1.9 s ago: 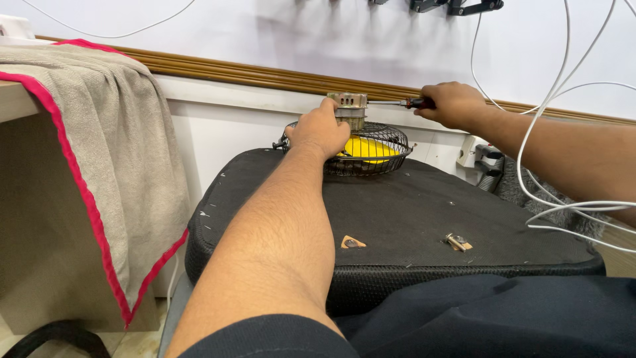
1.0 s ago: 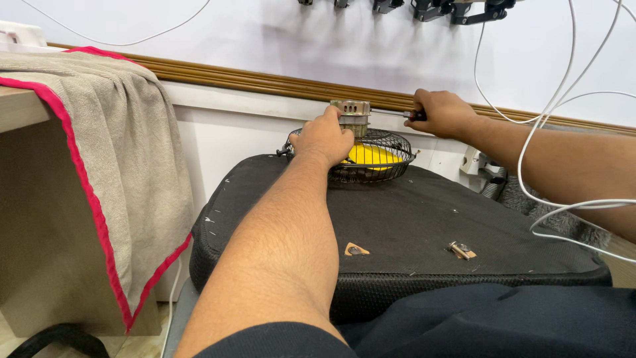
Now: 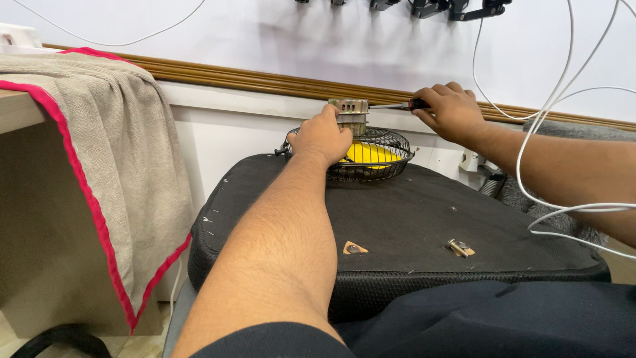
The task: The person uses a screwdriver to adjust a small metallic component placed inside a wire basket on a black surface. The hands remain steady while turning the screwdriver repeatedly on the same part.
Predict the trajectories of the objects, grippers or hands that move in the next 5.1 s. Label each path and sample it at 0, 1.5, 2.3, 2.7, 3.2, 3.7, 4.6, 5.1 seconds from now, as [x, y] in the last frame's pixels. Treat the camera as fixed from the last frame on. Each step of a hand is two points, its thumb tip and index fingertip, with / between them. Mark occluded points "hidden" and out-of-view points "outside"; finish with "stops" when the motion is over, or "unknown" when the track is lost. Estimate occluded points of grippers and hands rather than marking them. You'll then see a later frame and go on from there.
red and black screwdriver: [410, 105] [411, 118] [409, 119] [409, 116] [410, 118] [410, 115] stops
right hand: [415, 115]/[419, 101] [446, 116]/[441, 122] [443, 115]/[432, 131] [440, 121]/[432, 126] [443, 120]/[439, 128] [447, 112]/[428, 124] [443, 110]/[435, 116] [441, 108]/[432, 115]

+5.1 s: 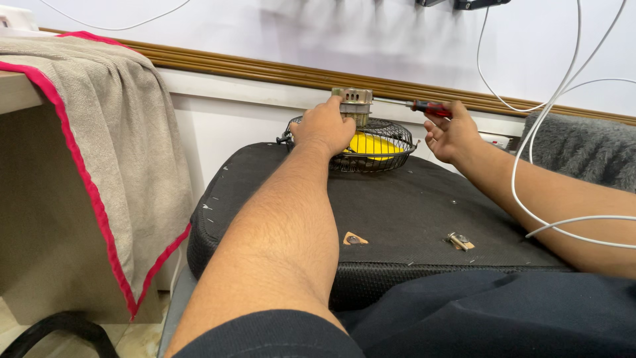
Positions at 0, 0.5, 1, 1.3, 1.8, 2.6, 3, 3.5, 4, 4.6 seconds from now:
left hand: [344, 123]/[338, 105] [345, 125]/[339, 104] [346, 123]/[339, 104] [347, 123]/[340, 104] [346, 124]/[340, 104] [346, 125]/[341, 113] [346, 125]/[341, 112] [345, 123]/[341, 119] [345, 124]/[346, 120] [347, 123]/[349, 117]
right hand: [448, 103]/[438, 110] [457, 92]/[440, 110] [442, 95]/[435, 101] [446, 97]/[439, 105] [451, 96]/[440, 103] [447, 104]/[437, 107] [447, 97]/[438, 107] [444, 96]/[436, 108] [446, 106]/[438, 109] [454, 93]/[437, 109]

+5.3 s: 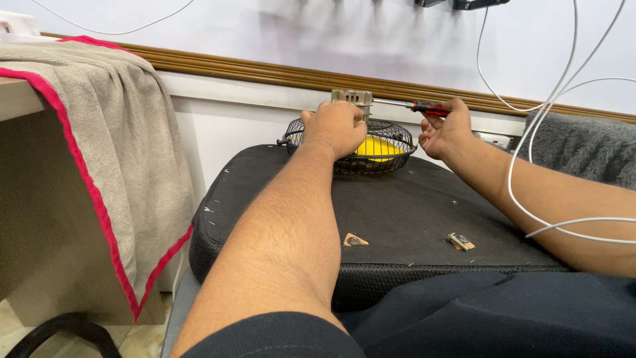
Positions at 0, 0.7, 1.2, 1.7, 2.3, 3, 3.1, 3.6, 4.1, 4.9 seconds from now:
left hand: [357, 127]/[362, 117] [342, 120]/[342, 120] [335, 119]/[342, 114] [336, 120]/[342, 115] [337, 123]/[345, 118] [339, 125]/[347, 120] [338, 123]/[347, 119] [339, 115]/[335, 103] [348, 119]/[341, 102] [349, 119]/[342, 103]
right hand: [444, 105]/[433, 108] [441, 103]/[435, 106] [443, 99]/[434, 108] [445, 103]/[435, 106] [443, 103]/[437, 107] [450, 92]/[438, 102] [446, 94]/[437, 100] [439, 96]/[435, 99] [439, 93]/[436, 96] [438, 93]/[434, 101]

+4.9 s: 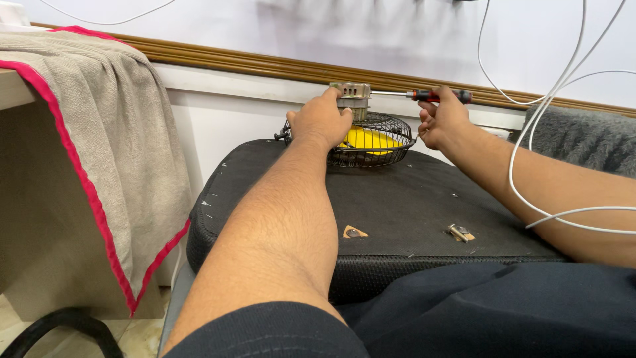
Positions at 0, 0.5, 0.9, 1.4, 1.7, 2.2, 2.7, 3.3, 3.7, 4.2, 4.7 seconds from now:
left hand: [346, 114]/[339, 98] [346, 115]/[338, 99] [347, 112]/[339, 97] [338, 97]/[338, 97] [342, 106]/[336, 98] [343, 117]/[337, 98] stops

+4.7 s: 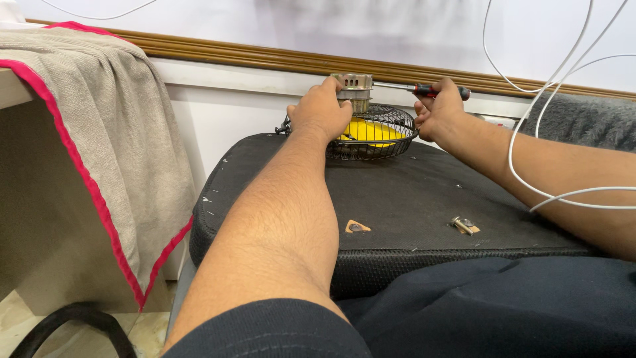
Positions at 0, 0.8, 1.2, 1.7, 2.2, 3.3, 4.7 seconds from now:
right hand: [436, 82]/[426, 89] [439, 83]/[430, 89] [442, 83]/[434, 90] [442, 84]/[435, 90] [441, 81]/[433, 88] [447, 71]/[437, 82] [437, 68]/[431, 81]

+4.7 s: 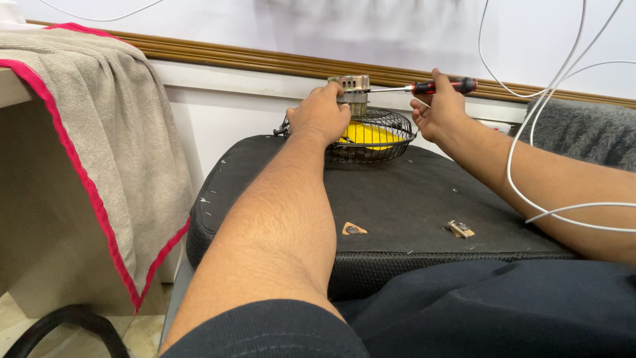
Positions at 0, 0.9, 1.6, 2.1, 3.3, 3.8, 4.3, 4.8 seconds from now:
left hand: [342, 109]/[339, 92] [344, 110]/[340, 92] [341, 112]/[337, 96] [340, 113]/[336, 97] [341, 113]/[339, 106] [350, 108]/[344, 117] stops
right hand: [437, 73]/[430, 85] [433, 82]/[430, 88] [432, 85]/[428, 89] [431, 86]/[429, 91] [439, 80]/[424, 94] [436, 83]/[430, 91] [431, 79]/[434, 89] [432, 84]/[430, 89]

